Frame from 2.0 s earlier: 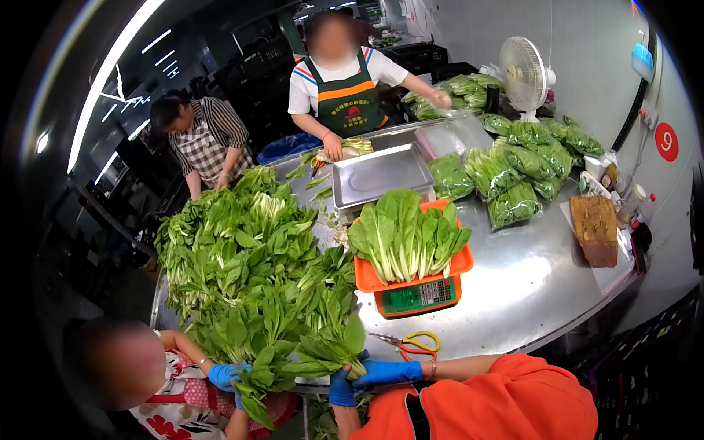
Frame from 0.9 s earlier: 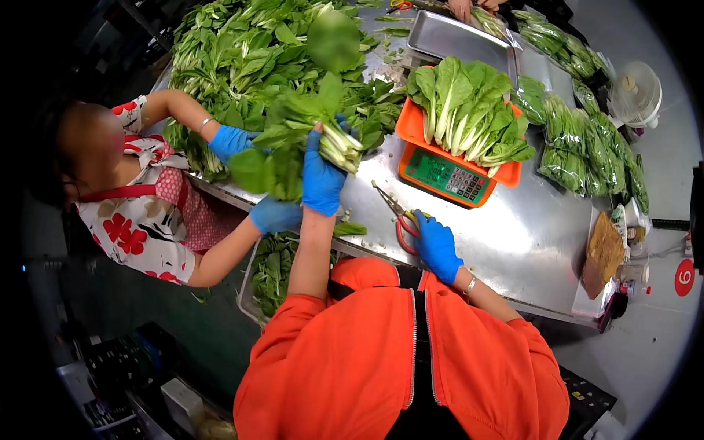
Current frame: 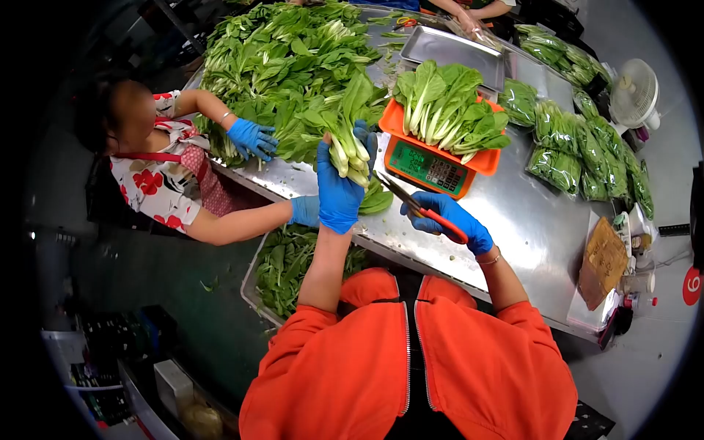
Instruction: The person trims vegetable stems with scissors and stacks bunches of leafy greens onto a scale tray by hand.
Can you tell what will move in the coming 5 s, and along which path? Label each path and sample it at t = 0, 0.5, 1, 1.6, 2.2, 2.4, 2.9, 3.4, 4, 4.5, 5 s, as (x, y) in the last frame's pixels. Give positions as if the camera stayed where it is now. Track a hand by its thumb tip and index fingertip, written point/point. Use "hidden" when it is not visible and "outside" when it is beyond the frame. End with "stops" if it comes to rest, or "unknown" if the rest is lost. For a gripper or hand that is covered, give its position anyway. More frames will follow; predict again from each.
scissors with red and yellow handles: (419, 210) (449, 211) (455, 207) (446, 212) (404, 171) (397, 170) (372, 179) (480, 246) (476, 225) (494, 238) (494, 238)
bunch of bok choy with pale stems: (343, 134) (382, 142) (394, 140) (371, 135) (357, 128) (345, 130) (315, 146) (330, 145) (393, 166) (407, 174) (434, 212)
left hand: (324, 137)/(350, 124) (364, 144)/(398, 134) (377, 142)/(410, 135) (354, 137)/(377, 126) (340, 134)/(357, 120) (326, 137)/(341, 125) (299, 154)/(311, 142) (324, 153)/(334, 140) (401, 177)/(406, 175) (416, 191)/(416, 185) (436, 222)/(435, 215)
right hand: (413, 226)/(408, 213) (456, 229)/(440, 221) (469, 223)/(449, 218) (437, 226)/(436, 202) (395, 183)/(405, 157) (389, 178)/(398, 155) (370, 189)/(375, 171) (484, 253)/(486, 243) (451, 233)/(448, 217) (479, 224)/(478, 201) (448, 216)/(452, 188)

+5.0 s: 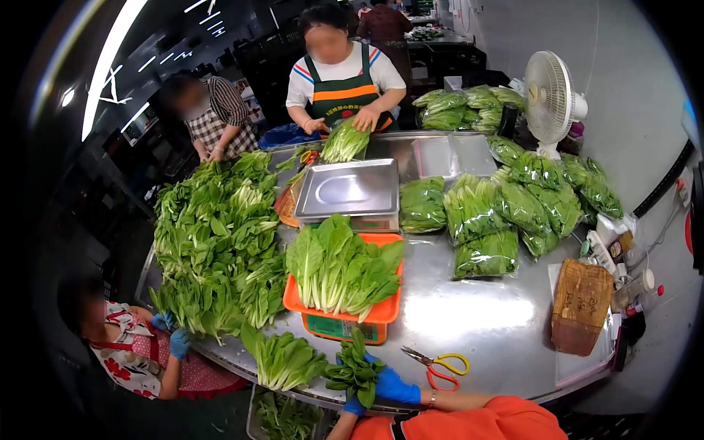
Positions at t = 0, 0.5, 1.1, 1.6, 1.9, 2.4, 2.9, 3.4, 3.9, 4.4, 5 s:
bunch of bok choy with pale stems: (354, 371) (356, 368) (355, 365) (351, 360) (360, 357) (361, 364) (331, 292) (332, 266) (337, 271) (338, 275) (334, 270)
left hand: (365, 372)/(365, 364) (366, 372)/(366, 364) (362, 377)/(363, 368) (370, 382)/(349, 371) (366, 387)/(324, 369) (369, 395)/(345, 374) (351, 334)/(323, 311) (347, 295)/(318, 263) (344, 291)/(322, 274) (335, 287)/(327, 276) (316, 276)/(312, 272)
right hand: (357, 380)/(357, 350) (359, 378)/(361, 347) (358, 379)/(362, 352) (341, 376)/(343, 364) (357, 366)/(356, 356) (354, 376)/(349, 374) (349, 330)/(359, 292) (338, 276)/(348, 272) (359, 287)/(367, 279) (366, 299)/(358, 296) (374, 320)/(369, 312)

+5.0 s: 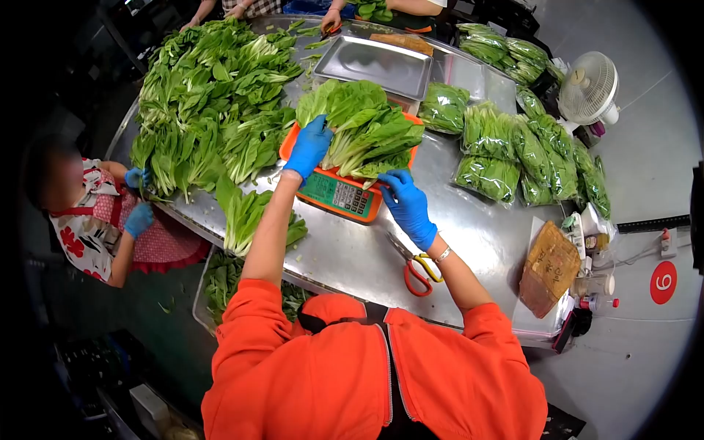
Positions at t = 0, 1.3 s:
left hand: (332, 128)/(327, 124) (215, 179)/(216, 168)
right hand: (384, 188)/(382, 177) (392, 213)/(390, 201)

